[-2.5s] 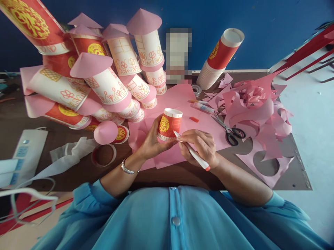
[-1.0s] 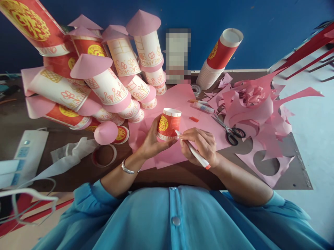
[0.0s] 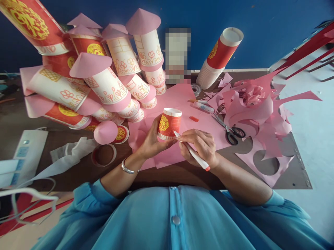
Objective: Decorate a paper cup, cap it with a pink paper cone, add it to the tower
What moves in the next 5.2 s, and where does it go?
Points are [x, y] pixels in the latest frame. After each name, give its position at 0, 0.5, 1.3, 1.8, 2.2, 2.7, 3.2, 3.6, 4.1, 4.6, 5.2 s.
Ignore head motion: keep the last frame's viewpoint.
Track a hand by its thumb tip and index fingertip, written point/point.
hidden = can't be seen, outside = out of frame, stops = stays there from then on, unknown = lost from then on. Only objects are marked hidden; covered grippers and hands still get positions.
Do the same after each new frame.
red paper cup with gold emblem: [170, 124] [170, 124] [170, 124] [169, 124] [169, 124] [167, 121] [164, 120] [164, 118] [162, 119] [171, 122] [169, 120]
white marker with red tip: [192, 151] [192, 150] [191, 150] [193, 149] [194, 149] [202, 134] [194, 129] [192, 129] [190, 131] [188, 129] [192, 127]
left hand: [178, 140]/[168, 115] [178, 139]/[168, 117] [179, 140]/[167, 115] [178, 139]/[168, 117] [178, 139]/[168, 117] [176, 137]/[166, 118] [165, 137]/[164, 117] [162, 133]/[162, 110] [176, 136]/[153, 110] [180, 141]/[161, 112] [175, 138]/[161, 110]
right hand: [181, 140]/[179, 142] [180, 139]/[178, 141] [180, 141]/[177, 141] [182, 138]/[179, 139] [183, 139]/[180, 139] [191, 129]/[189, 123] [181, 128]/[181, 121] [177, 132]/[180, 123] [177, 140]/[177, 122] [170, 143]/[180, 117] [177, 132]/[182, 117]

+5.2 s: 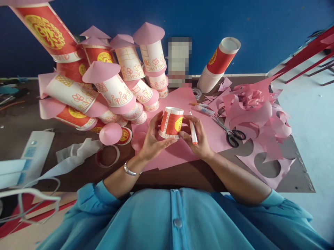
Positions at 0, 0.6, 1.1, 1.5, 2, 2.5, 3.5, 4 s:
white marker with red tip: [193, 128] [202, 131] [197, 152] [195, 151] stops
left hand: [177, 140]/[163, 112] [177, 139]/[169, 115] [178, 140]/[167, 115] [178, 140]/[169, 116] stops
right hand: [179, 134]/[183, 119] [194, 127]/[188, 114] [183, 144]/[182, 142] [182, 143]/[182, 143] [184, 143]/[182, 143] [184, 142]/[182, 142] [183, 139]/[182, 140] [184, 139]/[182, 141]

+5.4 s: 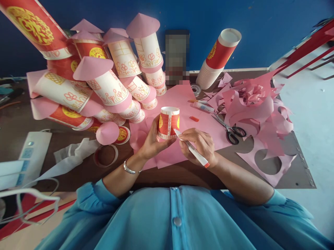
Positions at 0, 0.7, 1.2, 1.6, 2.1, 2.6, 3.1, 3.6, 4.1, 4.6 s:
white marker with red tip: [192, 149] [192, 149] [191, 149] [193, 148] [194, 147] [198, 139] [193, 133] [192, 132] [192, 149] [191, 150]
left hand: [177, 139]/[168, 115] [177, 139]/[167, 115] [177, 140]/[167, 115] [177, 137]/[167, 116] [177, 137]/[168, 117] [176, 137]/[165, 116] [167, 136]/[163, 114] [173, 138]/[168, 119] [176, 137]/[165, 118] [177, 137]/[166, 118]
right hand: [181, 139]/[179, 140] [181, 140]/[178, 141] [180, 140]/[179, 141] [182, 138]/[180, 140] [183, 137]/[181, 138] [184, 138]/[183, 129] [181, 131]/[181, 122] [180, 131]/[180, 121] [180, 143]/[179, 138] [180, 144]/[180, 140]

